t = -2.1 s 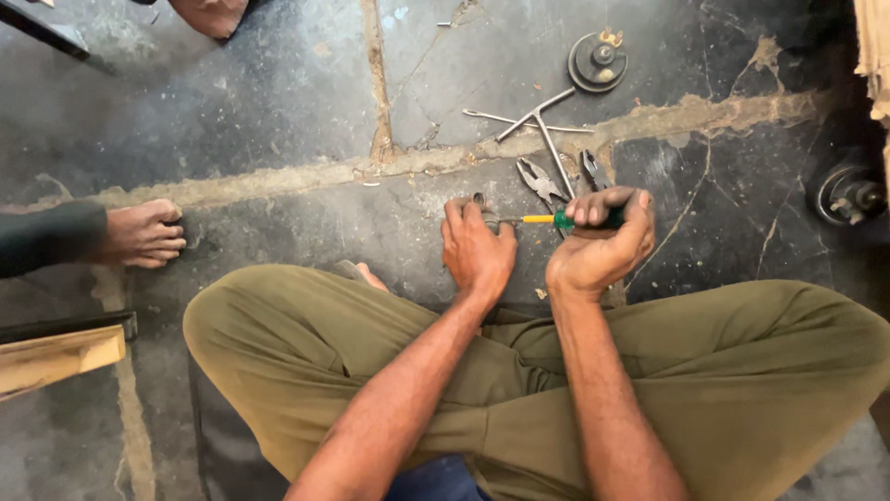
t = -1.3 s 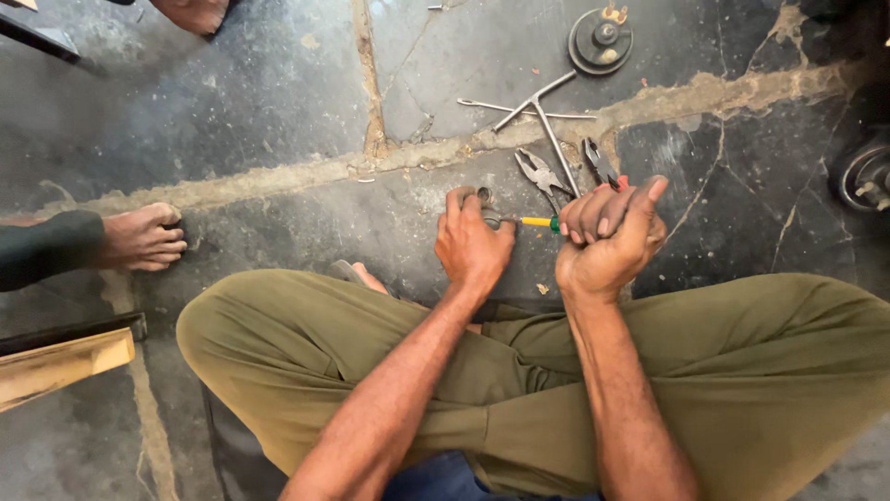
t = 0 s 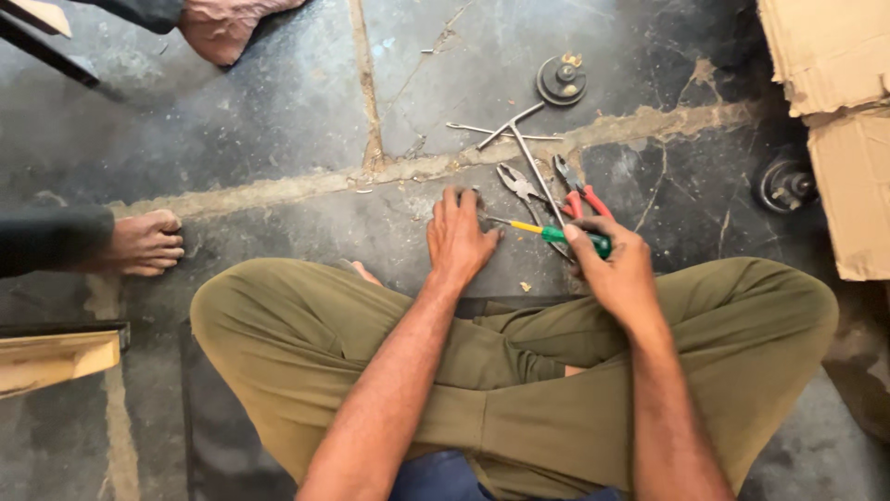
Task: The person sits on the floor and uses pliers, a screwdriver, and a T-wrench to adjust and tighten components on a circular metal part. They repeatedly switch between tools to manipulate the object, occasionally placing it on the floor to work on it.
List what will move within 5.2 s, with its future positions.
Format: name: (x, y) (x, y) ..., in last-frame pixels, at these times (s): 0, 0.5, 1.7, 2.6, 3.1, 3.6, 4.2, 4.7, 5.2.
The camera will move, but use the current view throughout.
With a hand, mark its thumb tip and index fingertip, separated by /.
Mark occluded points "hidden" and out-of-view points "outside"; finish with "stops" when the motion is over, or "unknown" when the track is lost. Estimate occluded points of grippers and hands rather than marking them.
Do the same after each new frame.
round metal horn with bracket: (476, 212) (484, 226) (483, 218) (507, 158) (530, 170) (539, 182) (539, 188) (545, 192) (506, 194)
green and yellow screwdriver: (548, 232) (620, 210) (569, 183) (567, 193) stops
left hand: (500, 235)/(477, 202) (493, 258)/(477, 188) (485, 244)/(465, 184) (483, 176)/(485, 174) (496, 192)/(499, 188) (506, 193)/(506, 169) (516, 192)/(502, 160) (532, 206)/(518, 155) (514, 189)/(510, 174)
right hand: (571, 231)/(571, 226) (580, 227)/(592, 204) (520, 262)/(535, 242) (523, 256)/(539, 245) (584, 195)/(549, 183) (556, 207)/(550, 178) (571, 200)/(536, 194) (583, 200)/(527, 208) (546, 210)/(502, 238)

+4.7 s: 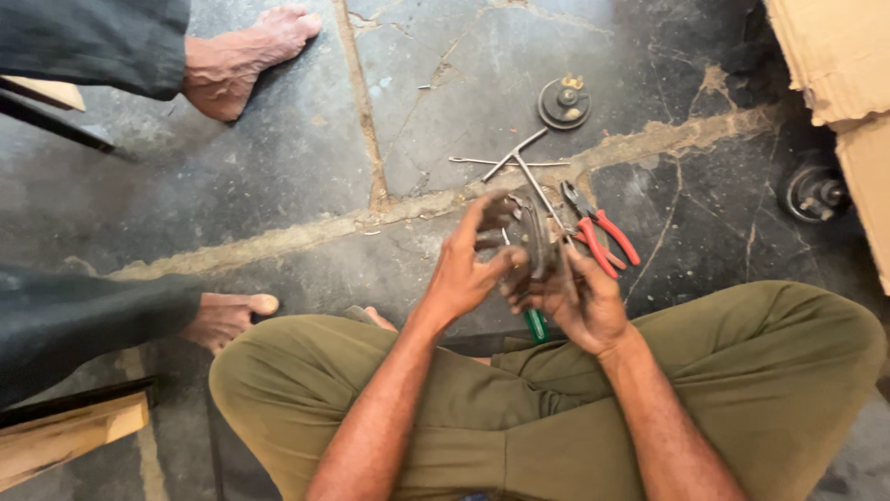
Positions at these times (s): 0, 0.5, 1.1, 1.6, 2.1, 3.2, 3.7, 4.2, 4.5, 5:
round metal horn with bracket: (534, 239) (497, 241) (443, 216) (435, 211) (440, 209) (444, 217) (453, 220) (464, 238) stops
pliers with two red handles: (592, 220) (592, 220) (592, 222) (595, 207) (564, 194) (556, 263) stops
large pliers with one bare metal handle: (541, 232) (541, 232) (541, 232) (541, 232) (541, 232) (555, 229) (580, 275) (483, 357) (495, 355) (489, 365)
left hand: (521, 256)/(503, 203) (501, 239)/(499, 220) (428, 204)/(448, 194) (418, 194)/(440, 191) (415, 187)/(451, 196) (400, 202)/(449, 191) (431, 204)/(446, 175) (463, 233)/(459, 187) (490, 268)/(461, 180) (485, 269)/(459, 182)
right hand: (575, 246)/(518, 257) (540, 254)/(499, 283) (572, 265)/(603, 212) (591, 227)/(594, 216) (553, 233)/(578, 203) (560, 248)/(576, 232) (576, 290)/(565, 260) (504, 371)/(470, 343) (526, 364)/(470, 367) (523, 373)/(454, 385)

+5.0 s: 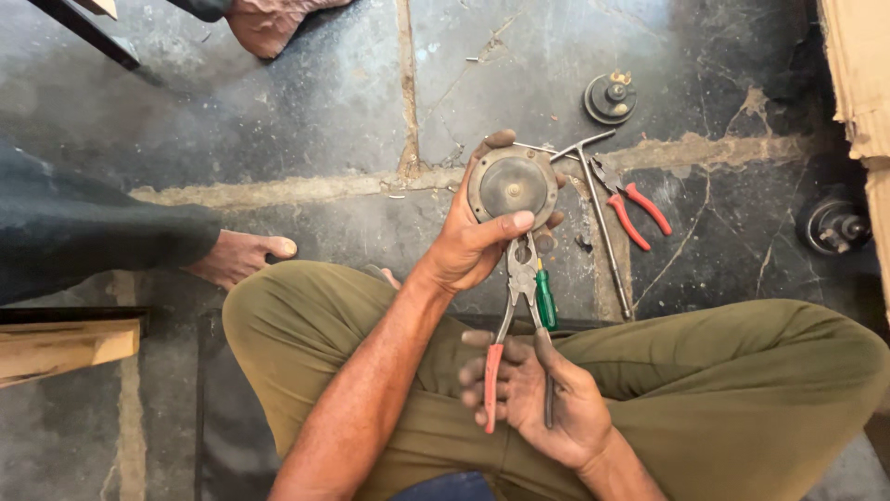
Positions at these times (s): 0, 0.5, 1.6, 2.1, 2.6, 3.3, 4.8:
round metal horn with bracket: (513, 191) (509, 206) (513, 196) (522, 203) (491, 192) (488, 199) (491, 204)
large pliers with one bare metal handle: (520, 309) (510, 325) (517, 314) (520, 318) (558, 289) (609, 202) (593, 209)
left hand: (528, 217)/(511, 133) (435, 155)/(513, 155) (535, 228)/(514, 149) (505, 200)/(513, 157) (427, 152)/(487, 145) (472, 169)/(502, 167) (483, 179)/(501, 188)
right hand: (544, 331)/(470, 338) (515, 363)/(478, 397) (540, 340)/(455, 353) (516, 350)/(484, 389) (542, 326)/(495, 329) (649, 230)/(625, 178) (618, 235)/(605, 184)

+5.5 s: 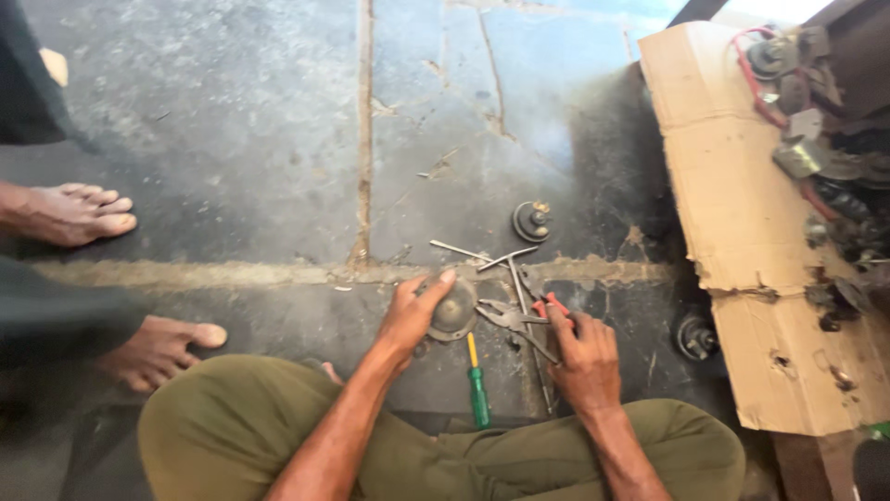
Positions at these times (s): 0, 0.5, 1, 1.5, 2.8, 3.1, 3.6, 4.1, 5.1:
round metal horn with bracket: (446, 309) (444, 309) (423, 294) (439, 285) (420, 318) (427, 313) (433, 300) (439, 299) (451, 332)
pliers with two red handles: (540, 296) (540, 296) (540, 296) (540, 296) (527, 307) (511, 309) (497, 319) (497, 329) (513, 351)
large pliers with one bare metal handle: (528, 326) (523, 334) (540, 305) (492, 344) stops
left hand: (448, 276)/(459, 287) (438, 257)/(437, 305) (413, 250)/(431, 293) (429, 274)/(440, 281) (425, 365)/(431, 284) (438, 346)/(425, 278) (447, 331)/(434, 269) (451, 334)/(444, 268) (459, 368)/(466, 306)
right hand: (558, 340)/(551, 302) (552, 359)/(548, 320) (549, 337)/(566, 311) (537, 331)/(552, 301) (512, 331)/(520, 300) (512, 341)/(498, 294) (505, 341)/(493, 300) (514, 341)/(499, 303) (521, 344)/(538, 337)

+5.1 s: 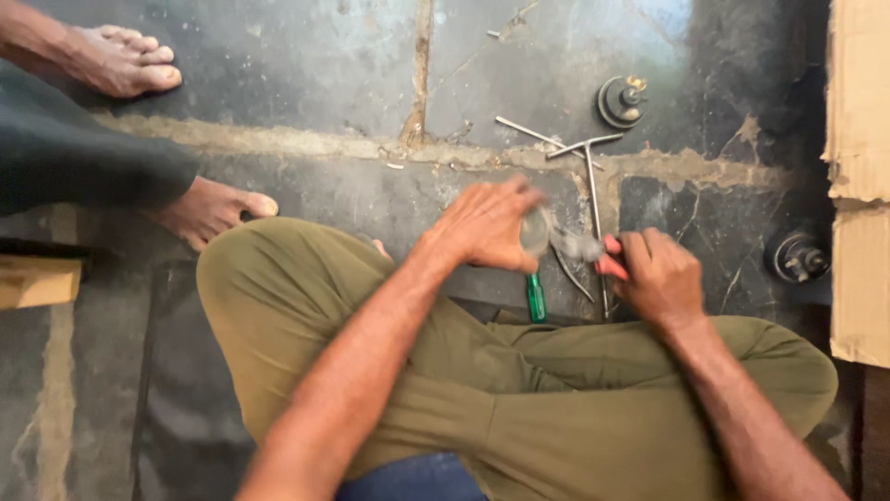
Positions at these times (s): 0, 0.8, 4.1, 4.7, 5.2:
round metal horn with bracket: (523, 230) (496, 234) (486, 216) (474, 221) (485, 220)
pliers with two red handles: (601, 255) (611, 264) (616, 240) stops
left hand: (529, 268)/(543, 203) (517, 266)/(528, 187) (480, 279)/(474, 234) (486, 238)/(480, 180) (503, 231)/(480, 195)
right hand: (601, 251)/(623, 245) (612, 265)/(631, 254) (546, 334)/(563, 342) (549, 285)/(572, 250) (575, 261)/(589, 250)

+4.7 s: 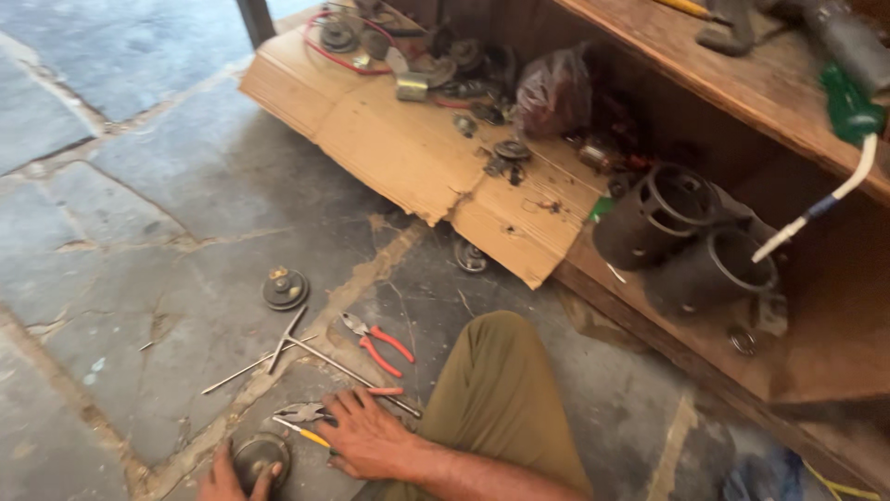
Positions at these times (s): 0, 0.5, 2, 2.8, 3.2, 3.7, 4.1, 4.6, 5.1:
round metal horn with bracket: (259, 462) (248, 471) outside outside outside outside outside (234, 497) (229, 492)
steel T-wrench: (331, 363) (331, 363) (331, 363) (331, 363) (331, 363) (331, 363) (319, 386) (319, 345) (317, 431)
left hand: (280, 465)/(227, 433) (264, 468)/(224, 460) outside (201, 497)/(194, 485) outside/(235, 484) outside/(239, 490) (263, 494)/(234, 486) outside/(200, 475) outside/(187, 480)
right hand: (333, 468)/(322, 427) (333, 430)/(337, 408) (327, 455)/(336, 434) (346, 446)/(342, 408) (344, 453)/(352, 426) (343, 453)/(355, 426) (345, 443)/(348, 421) (342, 410)/(335, 388) outside/(323, 477)

